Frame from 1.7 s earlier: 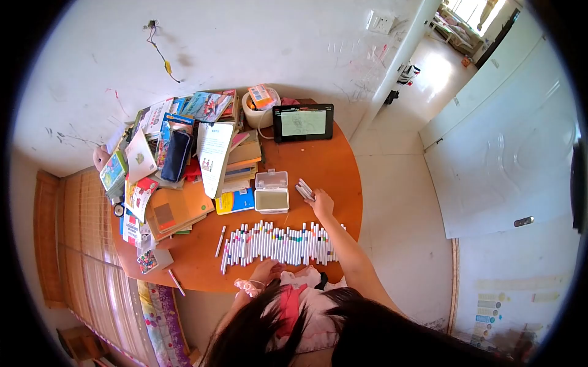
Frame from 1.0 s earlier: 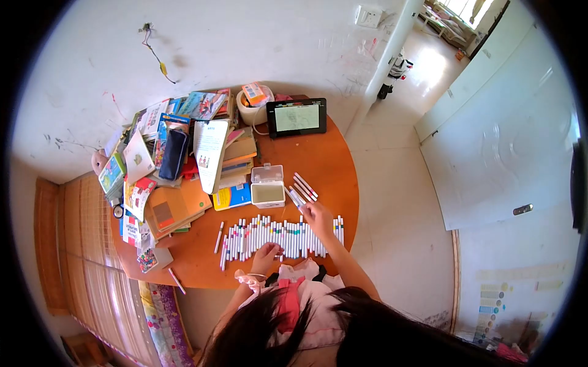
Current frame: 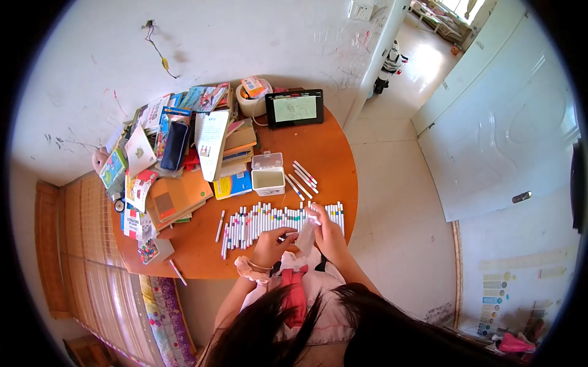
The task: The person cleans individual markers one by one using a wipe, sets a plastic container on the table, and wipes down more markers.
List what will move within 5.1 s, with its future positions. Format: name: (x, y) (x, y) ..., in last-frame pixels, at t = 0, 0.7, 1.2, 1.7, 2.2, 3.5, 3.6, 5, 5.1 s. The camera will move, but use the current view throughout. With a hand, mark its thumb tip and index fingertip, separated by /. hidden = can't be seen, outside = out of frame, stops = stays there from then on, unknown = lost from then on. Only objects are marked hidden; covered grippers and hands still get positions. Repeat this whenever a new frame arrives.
white wipe: (308, 231) (292, 228) (299, 236) (300, 236) (304, 233) (284, 241) (291, 238) (303, 198) (303, 199)
white marker with blue band: (288, 238) (281, 233) (285, 230) (286, 232) (287, 227) (279, 231) (281, 233) (212, 230) (213, 231)
left hand: (295, 234)/(295, 228) (288, 231)/(288, 225) (278, 223)/(272, 227) (276, 225)/(274, 233) (275, 222)/(271, 231) (277, 229)/(273, 238) (272, 227)/(269, 236) (211, 241)/(209, 244) (211, 239)/(209, 243)
right hand: (313, 225)/(311, 205) (304, 233)/(298, 212) (303, 231)/(300, 224) (307, 229)/(305, 225) (308, 225)/(304, 222) (293, 233)/(289, 230) (297, 230)/(293, 226) (300, 191)/(304, 189) (300, 191)/(303, 189)

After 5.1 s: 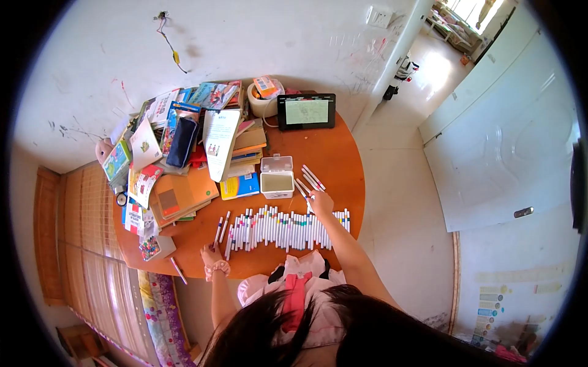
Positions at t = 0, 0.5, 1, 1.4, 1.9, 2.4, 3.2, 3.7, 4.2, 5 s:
white wipe: (311, 204) (317, 217) (326, 238) (330, 230) (314, 225) (299, 249) (307, 240) (299, 248) (295, 254) (305, 214)
white marker with dark blue band: (300, 190) (307, 188) (304, 236) (306, 242) (308, 247) (303, 243) (294, 242) hidden hidden (306, 237)
left hand: (215, 239)/(213, 243) (213, 229)/(206, 228) (292, 236)/(289, 225) (302, 242)/(297, 237) (303, 246)/(300, 241) (298, 239)/(294, 237) (279, 236)/(277, 242) (293, 237)/(288, 244) (286, 241)/(283, 244) (305, 247)/(299, 250)
right hand: (307, 195)/(311, 193) (317, 195)/(320, 195) (320, 237)/(323, 232) (329, 223)/(335, 212) (321, 227)/(318, 220) (307, 244)/(301, 231) (319, 234)/(316, 230) (307, 241)/(304, 236) (302, 242)/(300, 239) (327, 226)/(312, 218)

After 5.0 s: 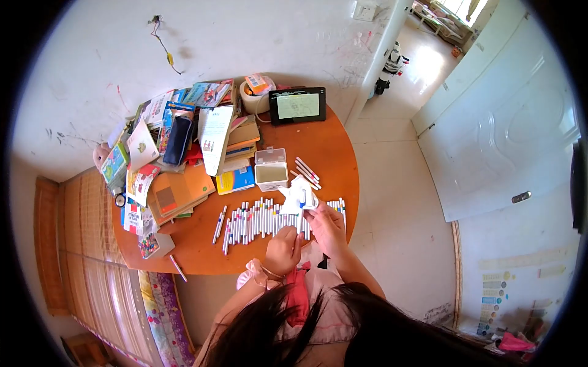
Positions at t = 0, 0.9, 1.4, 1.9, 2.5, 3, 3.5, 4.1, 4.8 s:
white wipe: (298, 196) (283, 229) (318, 209) hidden hidden hidden (327, 219) (300, 223) (299, 227)
white marker with dark blue band: (300, 220) (273, 227) (197, 203) hidden hidden hidden (216, 224) stops
white marker with yellow band: (300, 176) (300, 176) (300, 176) (300, 176) (302, 175) (310, 182) (309, 213) (296, 221) (292, 225)
left hand: (300, 232)/(294, 235) (270, 232)/(267, 220) (189, 210)/(189, 206) (215, 215)/(214, 206) (218, 211)/(214, 208) (235, 211)/(227, 201) (295, 226)/(296, 220) (294, 230)/(290, 218) (290, 227)/(289, 225)
right hand: (320, 207)/(304, 201) (285, 229)/(282, 220) (320, 211)/(322, 207) (314, 189)/(317, 185) (313, 185)/(316, 182) (326, 198)/(328, 195) (313, 216)/(313, 208) (296, 230)/(293, 207) (303, 228)/(301, 216)

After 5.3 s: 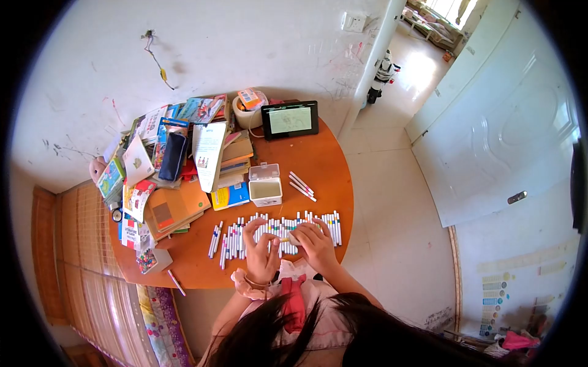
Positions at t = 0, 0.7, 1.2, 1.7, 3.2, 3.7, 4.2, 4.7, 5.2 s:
white wipe: (294, 239) hidden hidden hidden (295, 221) (328, 243) (328, 243) (329, 213) (314, 201)
white marker with yellow band: (285, 239) (287, 241) hidden hidden (256, 238) (208, 234) (185, 241) hidden hidden
left hand: (279, 237)/(277, 237) (284, 238)/(281, 238) (281, 238)/(279, 240) (280, 237)/(279, 238) (231, 239)/(234, 243) (198, 240)/(197, 238) (186, 236)/(184, 235) (212, 225)/(209, 224) (221, 228)/(220, 226)
right hand: (295, 241)/(294, 231) (296, 236)/(293, 228) (289, 239)/(287, 232) (289, 238)/(294, 235) (295, 217)/(302, 220) (325, 232)/(335, 238) (325, 233)/(334, 240) (321, 210)/(328, 209) (310, 198)/(317, 196)

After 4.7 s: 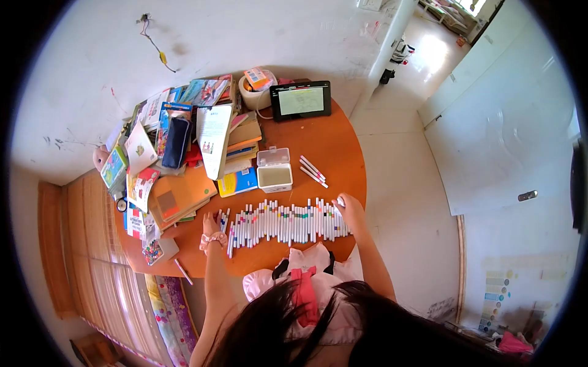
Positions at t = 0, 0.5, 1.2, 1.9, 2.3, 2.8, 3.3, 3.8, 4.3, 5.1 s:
white wipe: (341, 202) (326, 187) (335, 222) (314, 221) (316, 224) (307, 239) (311, 249) (320, 233) (300, 228) (300, 236)
white marker with pink band: (313, 177) (312, 176) (313, 225) (303, 224) (302, 233) (294, 227) (303, 240) (292, 230) (293, 233) (293, 239)
left hand: (218, 212)/(215, 211) (228, 218)/(226, 215) (302, 233)/(305, 222) (306, 234)/(300, 220) (305, 237)/(297, 224) (297, 237)/(290, 224) (300, 249)/(298, 234) (300, 236)/(295, 226) (299, 238)/(294, 228) (294, 235)/(294, 228)
right hand: (333, 199)/(340, 198) (322, 184)/(328, 182) (335, 220)/(330, 212) (319, 221)/(316, 210) (313, 233)/(318, 219) (311, 235)/(308, 225) (314, 252)/(307, 232) (325, 221)/(318, 213) (316, 225)/(309, 217) (302, 236)/(306, 231)

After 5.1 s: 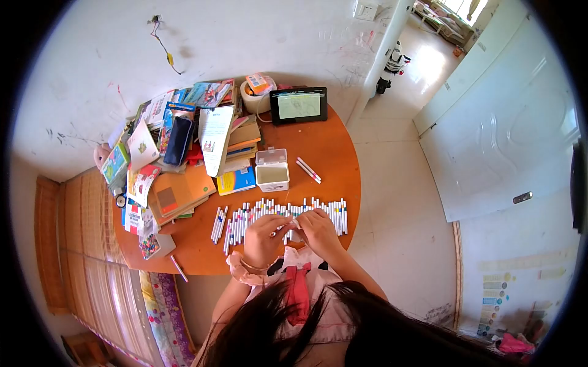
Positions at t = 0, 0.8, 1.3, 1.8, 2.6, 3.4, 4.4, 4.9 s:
white wipe: (295, 227) (289, 224) (285, 223) (292, 227) (290, 224) (289, 225) (304, 215) (294, 220)
white marker with pink band: (288, 227) (291, 223) (293, 220) hidden hidden hidden (282, 214) (290, 217)
left hand: (290, 223)/(290, 216) (289, 214)/(285, 222) (278, 208)/(278, 220) (286, 211)/(283, 223) (284, 212)/(280, 223) (280, 211)/(281, 219) (273, 213)/(270, 212) (286, 217)/(284, 214)
right hand: (297, 227)/(301, 221) (296, 229)/(295, 213) (300, 225)/(296, 214) (300, 223)/(297, 215) (298, 226)/(296, 218) (297, 225)/(294, 219) (310, 218)/(307, 209) (303, 221)/(299, 211)

